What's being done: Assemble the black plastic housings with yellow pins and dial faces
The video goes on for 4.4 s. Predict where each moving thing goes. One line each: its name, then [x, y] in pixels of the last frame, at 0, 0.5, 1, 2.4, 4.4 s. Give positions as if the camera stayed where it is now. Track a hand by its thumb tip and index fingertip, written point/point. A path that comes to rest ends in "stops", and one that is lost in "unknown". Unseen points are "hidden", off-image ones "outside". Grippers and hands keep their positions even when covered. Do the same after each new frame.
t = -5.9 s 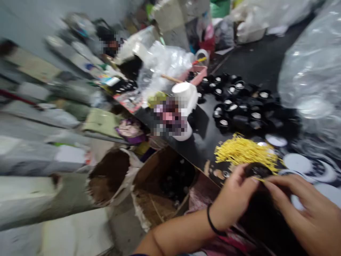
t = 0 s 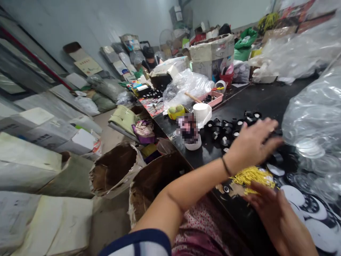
black round plastic housing: [226, 151] [226, 151] [231, 161] [248, 195] [247, 195]
black dial face with white back: hidden hidden hidden [265, 210] [250, 194]
left hand: [274, 145]/[278, 129] [224, 158]/[227, 146] [233, 173]/[233, 155] [240, 184]/[257, 194] [249, 191]/[250, 185]
right hand: [267, 185]/[244, 191] [247, 209]/[231, 204] [253, 196]/[248, 189] [270, 216]/[264, 207] [258, 207]/[261, 208]

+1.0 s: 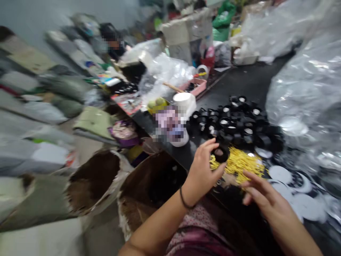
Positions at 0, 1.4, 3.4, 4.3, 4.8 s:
black round plastic housing: [221, 153] [242, 188] [240, 186] [245, 185] [250, 189]
black dial face with white back: hidden [258, 198] [243, 184] hidden hidden
left hand: [225, 165]/[222, 146] [233, 177]/[250, 184] [242, 183]/[243, 175] [250, 193]/[251, 184] [252, 197]/[252, 178]
right hand: [247, 187]/[240, 178] [265, 204]/[258, 194] [252, 194]/[254, 194] [257, 194]/[256, 205] [254, 202]/[251, 194]

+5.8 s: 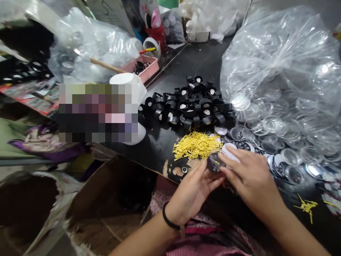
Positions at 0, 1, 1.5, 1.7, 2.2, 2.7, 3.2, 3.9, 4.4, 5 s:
black round plastic housing: hidden [186, 125] [180, 125] [178, 148] [200, 163] [212, 171] [206, 192] [188, 184] [181, 169] [182, 180]
black dial face with white back: hidden hidden hidden hidden [219, 173] [216, 170] [206, 174] [193, 179] [184, 167] [188, 176]
left hand: [208, 159]/[218, 159] [160, 173]/[159, 158] [183, 128]/[182, 125] [181, 141]/[188, 139] [193, 156]/[203, 150] [213, 175]/[215, 159] [203, 198]/[211, 180] [190, 179]/[196, 171] [180, 166]/[185, 160] [186, 174]/[194, 170]
right hand: [230, 166]/[225, 154] [203, 169]/[200, 173] unknown

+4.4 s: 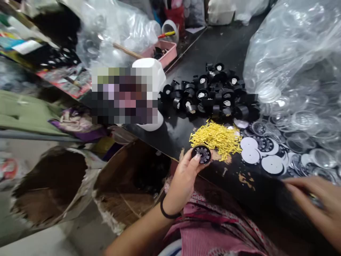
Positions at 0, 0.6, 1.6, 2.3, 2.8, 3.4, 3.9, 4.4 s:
black round plastic housing: [201, 155] [201, 165] [219, 166] [221, 164] [229, 163] [238, 161] [246, 159] [258, 156]
black dial face with white back: [201, 154] [205, 163] [221, 164] [223, 163] hidden hidden hidden [249, 151]
left hand: [198, 152]/[202, 148] [204, 161]/[211, 158] [214, 163]/[216, 149] [228, 171]/[224, 155] unknown
right hand: [276, 186]/[270, 182] [225, 163]/[221, 162] [233, 167]/[236, 168] [233, 167]/[230, 170] unknown

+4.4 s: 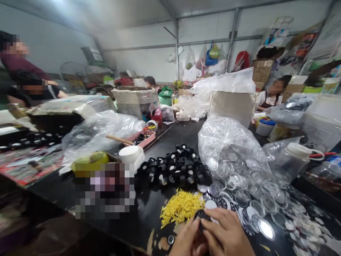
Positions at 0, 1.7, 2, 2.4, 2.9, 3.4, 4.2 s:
clear bag of transparent covers: [230, 148] [230, 148] [230, 148] [230, 148] [224, 148] [222, 138] [222, 139]

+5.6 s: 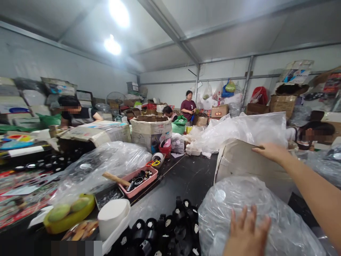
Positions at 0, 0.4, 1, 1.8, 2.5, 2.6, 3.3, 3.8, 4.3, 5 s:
clear bag of transparent covers: [250, 217] [253, 221] [258, 227] outside stops
large gray-white cardboard box: [253, 167] [252, 170] [255, 160] [267, 183] [267, 183] [267, 183] [267, 183] hidden hidden hidden
right hand: [253, 150]/[255, 147] [256, 155]/[259, 150] [259, 150]/[264, 147] unknown

